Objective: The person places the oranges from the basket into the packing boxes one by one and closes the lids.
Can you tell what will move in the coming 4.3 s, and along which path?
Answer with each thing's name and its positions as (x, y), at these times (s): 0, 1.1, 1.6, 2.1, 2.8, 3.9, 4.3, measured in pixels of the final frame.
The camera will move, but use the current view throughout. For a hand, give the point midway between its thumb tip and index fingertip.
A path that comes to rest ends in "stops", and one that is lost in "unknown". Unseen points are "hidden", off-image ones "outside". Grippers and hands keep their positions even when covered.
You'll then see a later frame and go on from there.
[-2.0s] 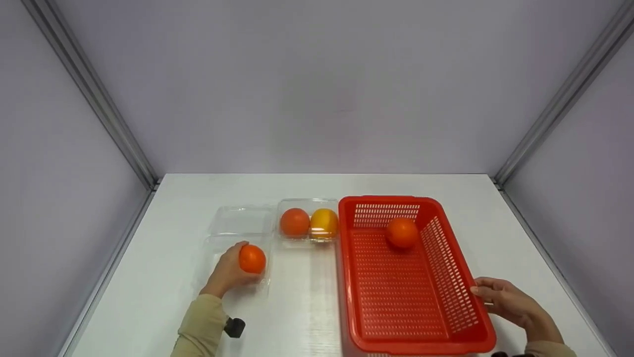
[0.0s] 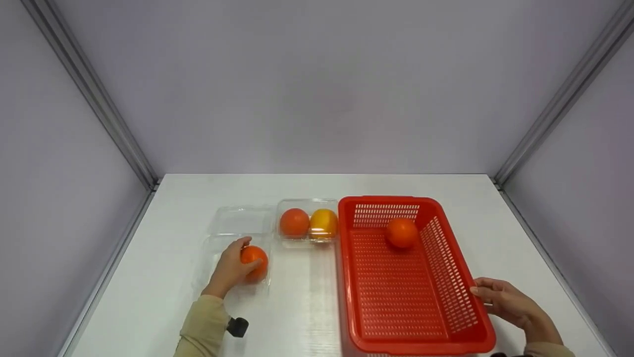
left hand: (257, 248) (264, 244) (271, 243) (275, 242) (282, 242) (301, 240) (305, 238)

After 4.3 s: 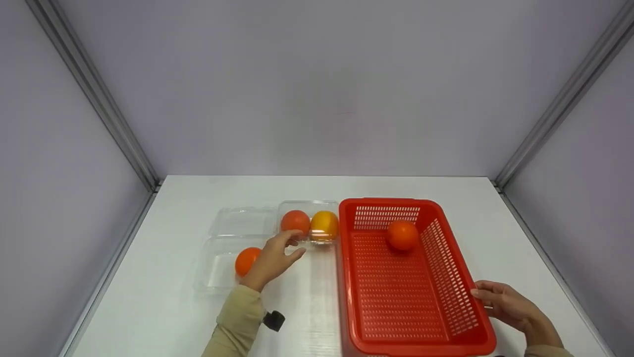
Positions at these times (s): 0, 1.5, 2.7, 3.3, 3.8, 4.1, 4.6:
left hand: (305, 240) (328, 234) (347, 228) (360, 226) (367, 224) (374, 222) unknown

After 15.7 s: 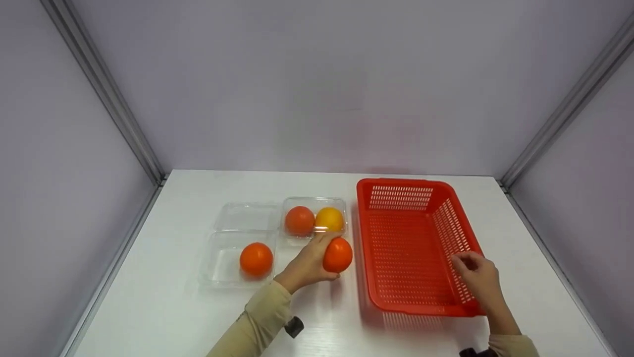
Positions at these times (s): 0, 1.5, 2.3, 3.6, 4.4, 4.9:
orange: (337, 255) (303, 252) (282, 242) (248, 240) (235, 242) (229, 244)
left hand: (342, 251) (310, 249) (287, 238) (253, 235) (239, 237) (234, 239)
right hand: (450, 255) (390, 262) (369, 267) (350, 274) (329, 284) (314, 295)

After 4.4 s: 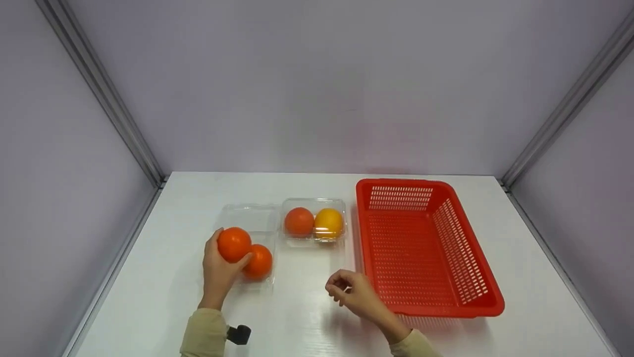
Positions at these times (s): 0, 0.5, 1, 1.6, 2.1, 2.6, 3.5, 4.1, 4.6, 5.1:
orange: (234, 244) (228, 246) (224, 249) (222, 252) (221, 252) (224, 254) stops
left hand: (238, 239) (233, 241) (230, 244) (226, 247) (226, 247) (228, 249) stops
right hand: (328, 286) (313, 297) (306, 298) (300, 295) (292, 296) (287, 295) (279, 289) (272, 283) (271, 274) (272, 274)

